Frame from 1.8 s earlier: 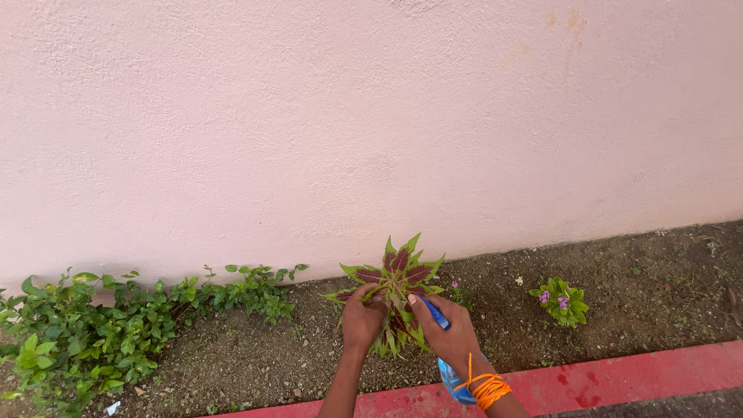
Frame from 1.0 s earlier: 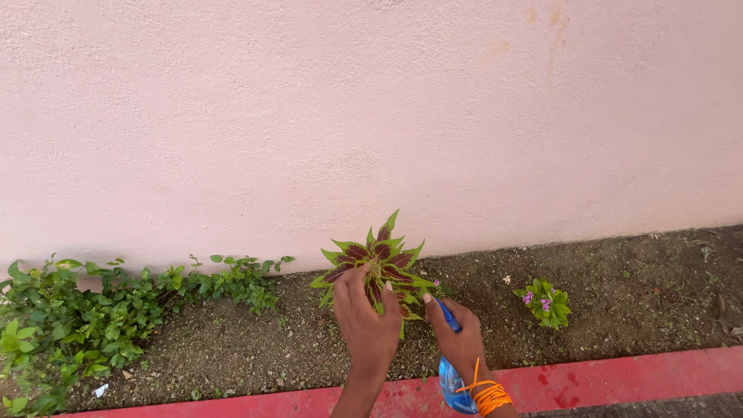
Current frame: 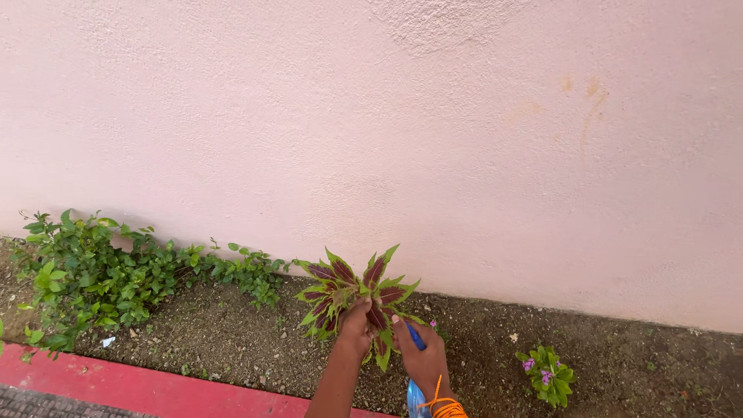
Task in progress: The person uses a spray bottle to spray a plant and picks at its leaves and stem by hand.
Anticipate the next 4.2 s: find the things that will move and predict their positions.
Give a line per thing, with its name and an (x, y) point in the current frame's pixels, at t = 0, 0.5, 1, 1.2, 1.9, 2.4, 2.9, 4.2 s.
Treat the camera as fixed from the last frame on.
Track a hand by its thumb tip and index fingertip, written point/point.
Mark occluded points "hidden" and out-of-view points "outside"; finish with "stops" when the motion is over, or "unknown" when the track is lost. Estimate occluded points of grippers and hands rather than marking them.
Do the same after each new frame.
blue spray bottle: (417, 383) (410, 385) (408, 399) (410, 400) (403, 415) (381, 408) (355, 390) (353, 393)
tall plant with maroon and green leaves: (355, 300) (362, 299) (362, 300) (361, 297) (362, 293) (358, 283) stops
left hand: (367, 301)/(371, 298) (377, 311)/(373, 299) (379, 317)/(373, 303) (381, 310)/(380, 308) (381, 303)/(381, 301) (358, 285)/(358, 293) (358, 279)/(367, 292) (353, 286)/(364, 297)
right hand: (397, 322)/(396, 333) (393, 326)/(395, 350) (393, 331)/(395, 353) (393, 334)/(396, 359) (388, 341)/(389, 368) (364, 337)/(367, 362) (354, 321)/(355, 347) (346, 326)/(353, 349)

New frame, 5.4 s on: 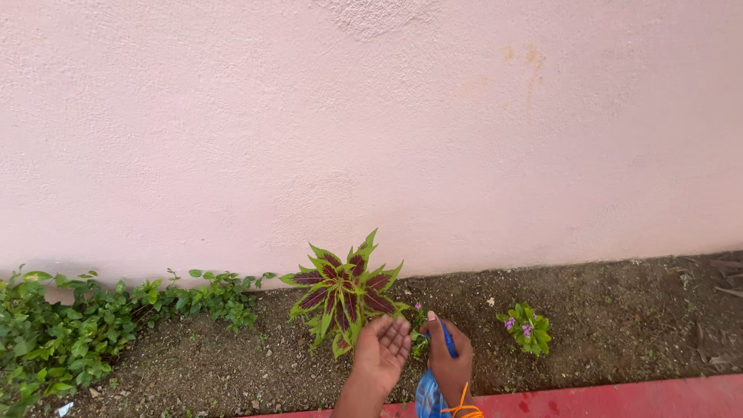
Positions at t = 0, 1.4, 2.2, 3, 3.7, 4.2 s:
blue spray bottle: (432, 381) (431, 398) (437, 402) (448, 406) (450, 411) (454, 380)
tall plant with maroon and green leaves: (345, 288) (354, 330) (354, 323) (350, 311) (343, 300) (351, 291)
left hand: (384, 320)/(392, 320) (380, 319)/(382, 312) (381, 316)/(376, 310) (397, 311)/(391, 313) (382, 309)/(379, 302) (383, 301)/(376, 296)
right hand: (432, 316)/(422, 326) (410, 334)/(410, 349) (414, 339)/(415, 355) (430, 340)/(428, 357) (434, 350)/(428, 363) (444, 344)/(434, 351)

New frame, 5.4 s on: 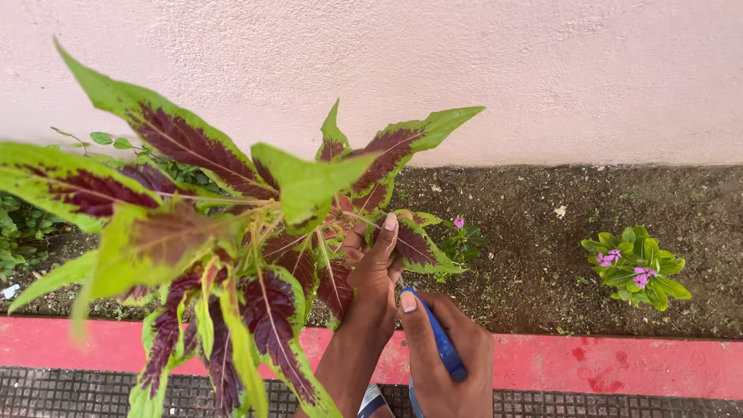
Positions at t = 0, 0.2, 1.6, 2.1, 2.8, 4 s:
blue spray bottle: (434, 360) (440, 353) (468, 361) (453, 370) (415, 384) (383, 387)
tall plant with maroon and green leaves: (273, 232) (279, 234) (269, 225) (263, 229) (301, 221) (382, 162)
left hand: (391, 221)/(380, 218) (385, 223)/(391, 218) (405, 217)/(386, 224) (378, 217)/(382, 221) (314, 272)/(333, 255) (294, 224)/(285, 220)
right hand: (410, 299)/(408, 303) (416, 293)/(412, 299) (455, 303)/(440, 305) (441, 315)/(427, 319) (400, 327)/(410, 305) (384, 314)/(378, 312)

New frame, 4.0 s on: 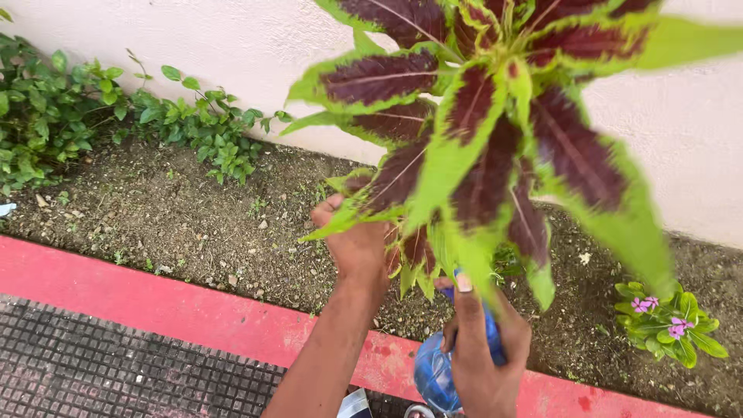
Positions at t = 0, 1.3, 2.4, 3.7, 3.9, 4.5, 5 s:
blue spray bottle: (450, 354) (346, 354) (319, 344) (318, 355) (324, 358) (402, 362) (440, 370)
tall plant with maroon and green leaves: (464, 151) (464, 195) (459, 192) (476, 194) (482, 194) (498, 175) (461, 177)
left hand: (362, 192)/(350, 187) (389, 243)/(374, 205) (366, 231)/(364, 196) (355, 230)/(362, 216) (345, 212)/(362, 214) (382, 236)/(385, 226) (426, 258)/(422, 245)
right hand: (464, 282)/(447, 285) (387, 289)/(370, 300) (367, 286)/(355, 290) (352, 300)/(338, 302) (363, 302)/(347, 307) (449, 296)/(426, 304) (454, 300)/(438, 308)

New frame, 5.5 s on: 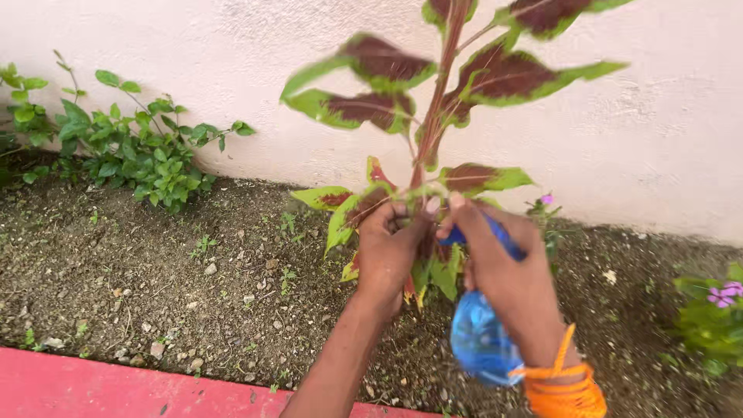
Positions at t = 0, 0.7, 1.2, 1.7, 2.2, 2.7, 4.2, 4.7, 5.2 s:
blue spray bottle: (483, 311) (515, 282) (532, 311) (529, 307) (526, 314) (520, 318) (461, 270) (464, 268) (459, 274)
tall plant with maroon and green leaves: (427, 139) (409, 100) (408, 115) (411, 128) (404, 138) (405, 137) (411, 111) stops
left hand: (429, 216)/(426, 218) (399, 165)/(410, 175) (394, 174)/(402, 184) (407, 208)/(404, 175) (393, 216)/(380, 156) (402, 204)/(381, 173) (371, 201)/(369, 183) (375, 199)/(374, 177) (359, 204)/(361, 178)
right hand: (462, 214)/(447, 238) (473, 164)/(461, 194) (452, 207)/(459, 238) (448, 202)/(456, 237) (441, 215)/(446, 248) (423, 227)/(431, 258) (407, 171)/(405, 198) (400, 185)/(408, 213) (390, 187)/(399, 211)

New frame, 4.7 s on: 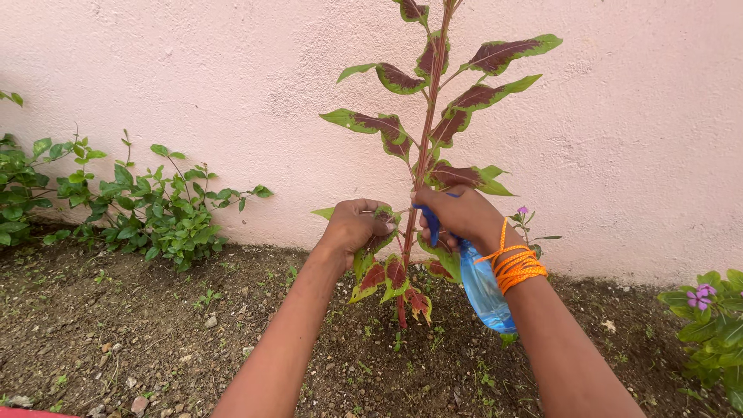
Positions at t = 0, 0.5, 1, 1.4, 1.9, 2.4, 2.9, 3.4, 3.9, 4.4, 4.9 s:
blue spray bottle: (478, 272) (475, 271) (474, 272) (474, 273) (466, 273) (454, 269) (453, 270) (450, 265) (446, 269) (455, 269) (520, 255)
left hand: (392, 227)/(390, 211) (377, 231)/(379, 211) (378, 232)/(373, 217) (375, 217)/(374, 209) (367, 228)/(373, 205) (354, 227)/(364, 203) (351, 229)/(360, 203) (350, 229)/(350, 213) (341, 234)/(351, 223) (343, 223)/(343, 218) (391, 194)/(385, 182)
right hand: (416, 196)/(423, 224) (409, 191)/(416, 217) (402, 195)/(408, 218) (402, 193)/(409, 217) (397, 194)/(407, 221) (388, 189)/(397, 217) (384, 193)/(391, 220) (385, 186)/(391, 209) (372, 196)/(383, 229) (380, 196)/(397, 230) (450, 174)/(458, 205)

